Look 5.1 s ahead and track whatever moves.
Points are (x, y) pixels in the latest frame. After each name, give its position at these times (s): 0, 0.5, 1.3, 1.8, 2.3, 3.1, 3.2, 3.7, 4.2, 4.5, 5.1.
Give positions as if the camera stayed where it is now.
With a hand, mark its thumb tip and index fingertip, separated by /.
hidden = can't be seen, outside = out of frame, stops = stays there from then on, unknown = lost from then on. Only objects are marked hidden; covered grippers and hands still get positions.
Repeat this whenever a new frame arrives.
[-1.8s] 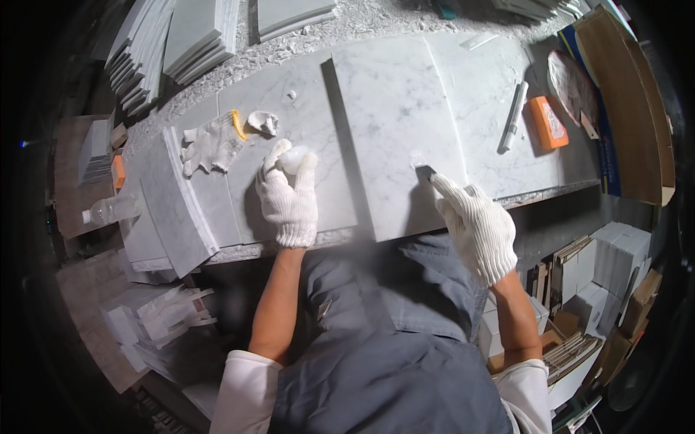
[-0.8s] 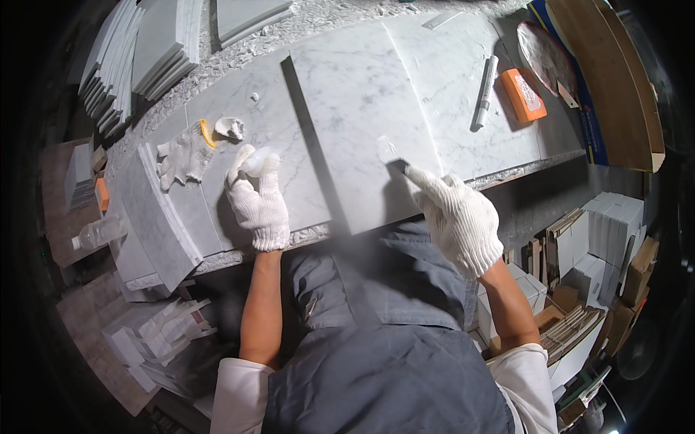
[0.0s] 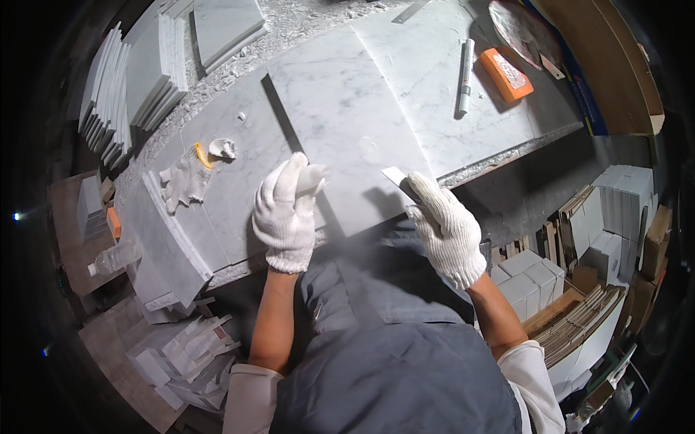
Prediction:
small translucent squeeze bottle: (309, 178) (331, 163) (337, 161) (339, 160) (340, 159) (242, 153) stops
snap-off metal blade: (397, 178) (402, 169) (402, 170) (401, 170) (401, 170) (411, 193) (404, 203) (369, 258) (357, 289) (354, 299) (383, 274)
left hand: (313, 186)/(296, 159) (314, 178)/(320, 150) (309, 169)/(321, 153) (311, 167)/(323, 151) (311, 166)/(323, 151) (261, 153)/(238, 147) (261, 154)/(238, 148) (274, 189)/(234, 181) (370, 195)/(346, 159) (380, 195)/(359, 148) (386, 175)/(369, 118)
right hand: (416, 212)/(413, 177) (414, 203)/(418, 175) (413, 203)/(418, 173) (414, 202)/(417, 173) (413, 202)/(418, 173) (429, 212)/(423, 187) (424, 223)/(418, 193) (389, 276)/(373, 256) (379, 291)/(369, 286) (379, 297)/(370, 293) (400, 281)/(389, 272)

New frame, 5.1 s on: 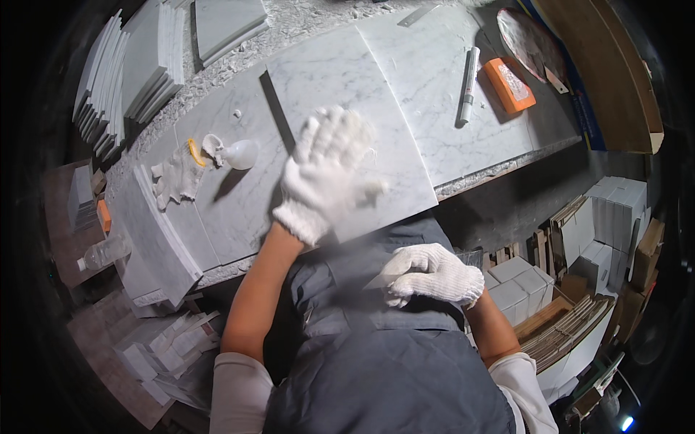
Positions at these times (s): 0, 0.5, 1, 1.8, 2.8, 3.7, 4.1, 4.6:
snap-off metal blade: (377, 282) (428, 267) (497, 178) (376, 136) (358, 137) (357, 138) (354, 140) (422, 174)
left hand: (383, 181)/(368, 122) (381, 206)/(360, 141) (383, 168)/(362, 117) (388, 248)/(377, 217) (376, 226)/(378, 219) (373, 222)/(377, 219) (372, 224)/(378, 218) (386, 262)/(378, 233)
right hand: (393, 289)/(383, 280) (445, 263)/(435, 253) (483, 212)/(466, 197) (408, 166)/(399, 141) (393, 159)/(374, 135) (403, 156)/(371, 138) (396, 153)/(362, 138) (429, 213)/(435, 172)

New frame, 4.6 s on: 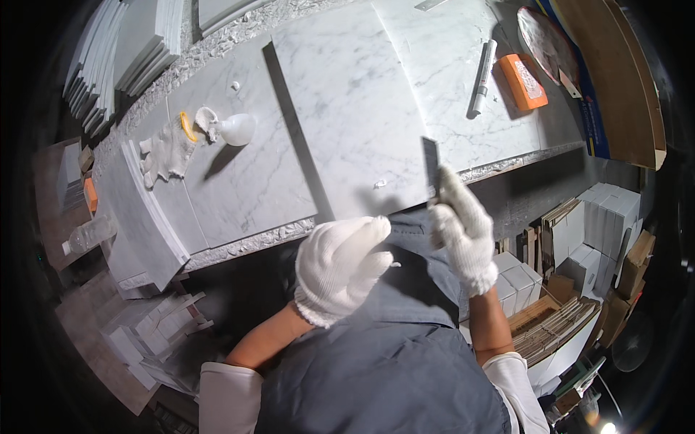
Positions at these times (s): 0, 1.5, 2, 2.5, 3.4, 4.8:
snap-off metal blade: (431, 163) (348, 180) (361, 195) (367, 183) (368, 182) (373, 180)
snap-off metal blade: (569, 84) hidden (380, 172) (357, 186) stops
left hand: (389, 253)/(382, 221) (345, 217)/(347, 207) (355, 223)/(356, 216) (359, 220)/(359, 218) stops
right hand: (436, 203)/(444, 162) (567, 130)/(566, 119) (401, 202)/(399, 171) (380, 218)/(373, 187) (380, 220)/(377, 188) (376, 224)/(367, 195)

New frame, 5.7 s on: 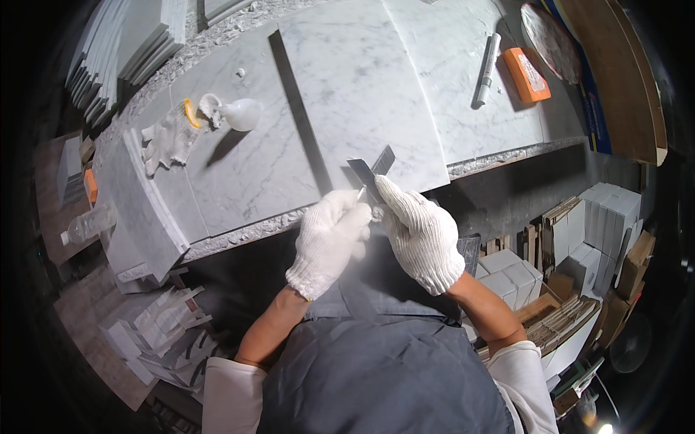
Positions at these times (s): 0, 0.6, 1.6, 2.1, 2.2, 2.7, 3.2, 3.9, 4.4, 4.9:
snap-off metal blade: (364, 174) (365, 176) (353, 183) (356, 176) (355, 179) (363, 172) (354, 180) (394, 155) (385, 158) (377, 181)
left hand: (366, 206)/(366, 203) (365, 207)/(364, 200) (365, 208)/(364, 201) (365, 207)/(364, 202) (365, 206)/(364, 202) (366, 205)/(365, 203) (365, 204)/(363, 201) (367, 206)/(365, 203) (365, 204)/(364, 201) (347, 203)/(355, 186)
right hand: (386, 212)/(378, 178) (381, 219)/(376, 180) (388, 211)/(374, 187) (388, 208)/(373, 175) (393, 209)/(377, 182) (388, 213)/(377, 184) (384, 205)/(374, 179) (404, 203)/(390, 174) (399, 199)/(391, 172) (410, 209)/(396, 179)

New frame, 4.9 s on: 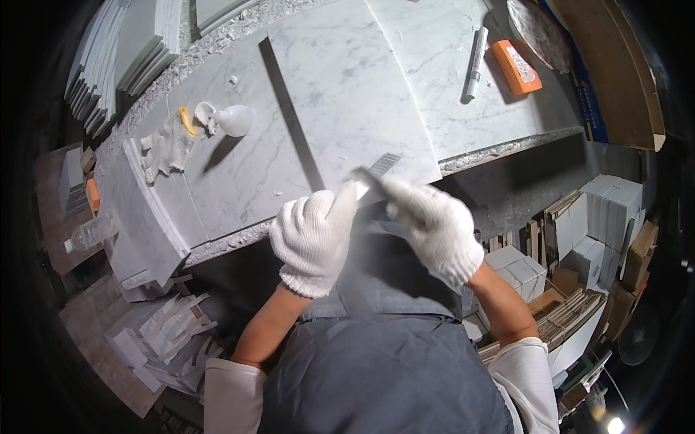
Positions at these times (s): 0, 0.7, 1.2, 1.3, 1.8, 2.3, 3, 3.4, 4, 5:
snap-off metal blade: (377, 171) (351, 153) (395, 122) (415, 82) (529, 24) (524, 23) stops
snap-off metal blade: (369, 180) (416, 150) (446, 135) (455, 140) (488, 170) (486, 171) (473, 155) (505, 155) (480, 146) (425, 148)
left hand: (341, 203)/(347, 185) (335, 195)/(325, 177) (362, 152)/(358, 133) (379, 107)/(378, 86) (523, 13)/(506, 3) (523, 90)/(481, 47) (382, 121)/(372, 67) (432, 251)/(447, 213) (402, 259)/(408, 234) (393, 182)/(389, 143)
right hand: (403, 207)/(387, 177) (423, 180)/(431, 145) (454, 163)/(465, 138) (463, 166)/(473, 142) (490, 196)/(495, 174) (487, 199)/(492, 172) (481, 188)/(496, 159) (506, 182)/(523, 159) (479, 172)/(494, 151) (430, 174)/(443, 151)

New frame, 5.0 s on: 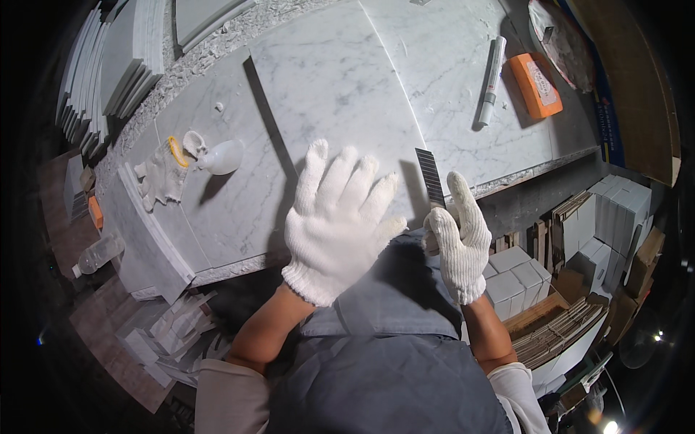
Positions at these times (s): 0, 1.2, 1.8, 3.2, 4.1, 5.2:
snap-off metal blade: (430, 178) (406, 160) (396, 144) (523, 211) (529, 161) (503, 178)
left hand: (394, 221)/(389, 182) (369, 239)/(371, 226) (373, 242)/(375, 226) (393, 209)/(380, 159) (362, 254)/(370, 233) (415, 266)/(415, 212)
right hand: (434, 211)/(449, 179) (427, 195)/(426, 161) (421, 175)/(410, 142) (506, 224)/(487, 213) (523, 183)/(514, 173) (497, 197)/(488, 188)

